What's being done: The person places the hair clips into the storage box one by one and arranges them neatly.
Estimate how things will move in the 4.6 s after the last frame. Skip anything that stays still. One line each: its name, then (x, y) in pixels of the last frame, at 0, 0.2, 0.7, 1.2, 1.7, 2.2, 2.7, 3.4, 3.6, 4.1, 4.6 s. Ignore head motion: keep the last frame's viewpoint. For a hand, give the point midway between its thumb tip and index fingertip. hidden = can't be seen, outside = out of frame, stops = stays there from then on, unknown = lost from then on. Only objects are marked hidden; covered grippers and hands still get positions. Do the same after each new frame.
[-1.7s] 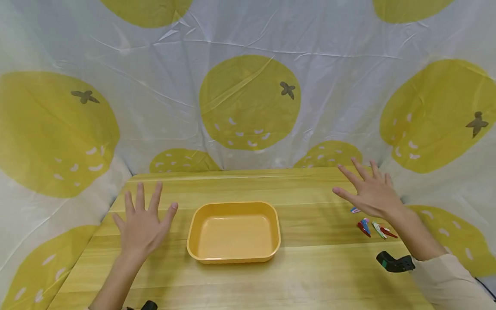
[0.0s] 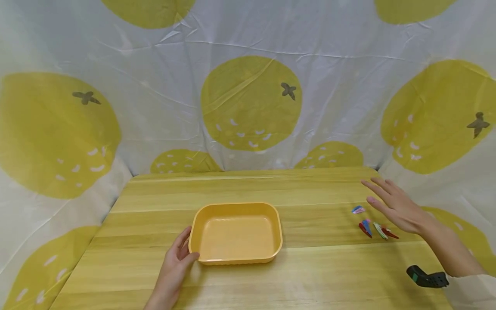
red snap hair clip: (389, 233) (389, 233) (389, 233) (389, 233) (389, 233) (386, 231) (386, 225) (386, 218) (382, 218) (362, 207) (343, 203)
right hand: (362, 191) (365, 193) (372, 201) (378, 214) (382, 225) (379, 232) (378, 228) (380, 221) (375, 219) (355, 205) (336, 201)

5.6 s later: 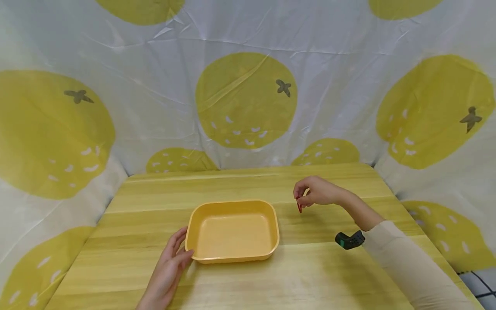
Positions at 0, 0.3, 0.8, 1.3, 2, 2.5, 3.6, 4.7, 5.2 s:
red snap hair clip: (299, 205) (284, 205) (265, 205) (255, 206) (229, 211) (212, 225) (204, 236) stops
right hand: (294, 202) (278, 201) (258, 202) (249, 201) (223, 208) (205, 222) (199, 231) (199, 232) (206, 224)

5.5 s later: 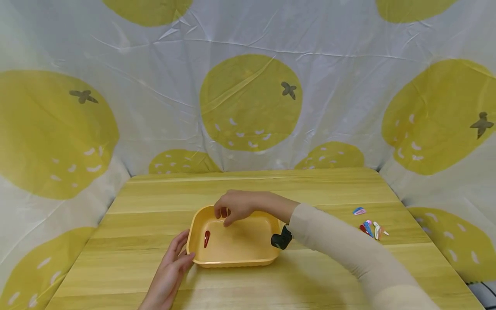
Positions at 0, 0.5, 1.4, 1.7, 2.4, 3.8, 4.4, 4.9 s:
peach snap hair clip: (381, 232) hidden hidden hidden hidden (382, 229) (383, 230) (376, 220)
right hand: (216, 224) (233, 219) (271, 206) (277, 205) (311, 202) (373, 232) (371, 224) (368, 216)

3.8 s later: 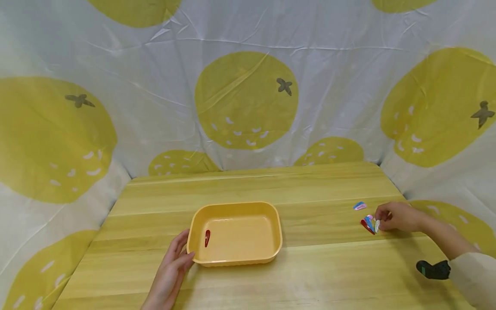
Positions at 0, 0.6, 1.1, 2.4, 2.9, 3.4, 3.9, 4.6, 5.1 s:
peach snap hair clip: (382, 224) (384, 225) (375, 215) (333, 201) (326, 200) (312, 201) (296, 200) (276, 200) (262, 204)
right hand: (374, 227) (372, 219) (368, 211) (327, 196) (316, 192) (305, 196) (289, 198) (269, 198) (255, 203)

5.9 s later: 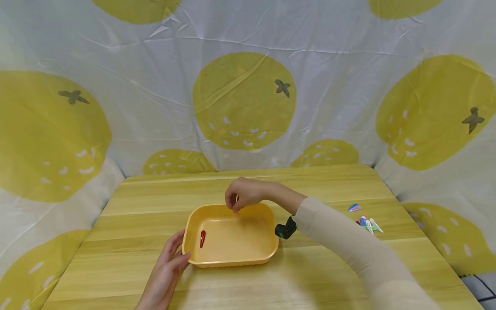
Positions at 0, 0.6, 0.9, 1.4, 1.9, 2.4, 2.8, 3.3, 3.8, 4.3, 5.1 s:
peach snap hair clip: (236, 214) (218, 225) (214, 234) (211, 241) stops
right hand: (227, 211) (210, 222) (205, 229) (202, 237) (202, 238) (202, 237) (202, 236) (202, 236) (202, 235) (207, 230) (217, 222)

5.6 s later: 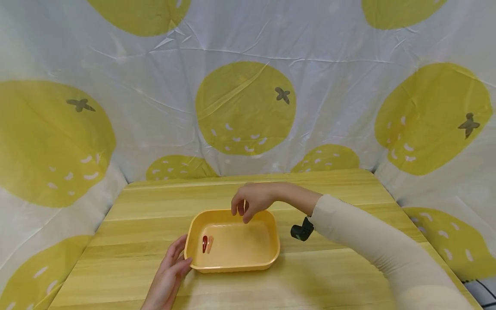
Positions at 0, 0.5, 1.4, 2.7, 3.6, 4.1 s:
right hand: (234, 219) (259, 205) (308, 192) (365, 221) (366, 229) (367, 226)

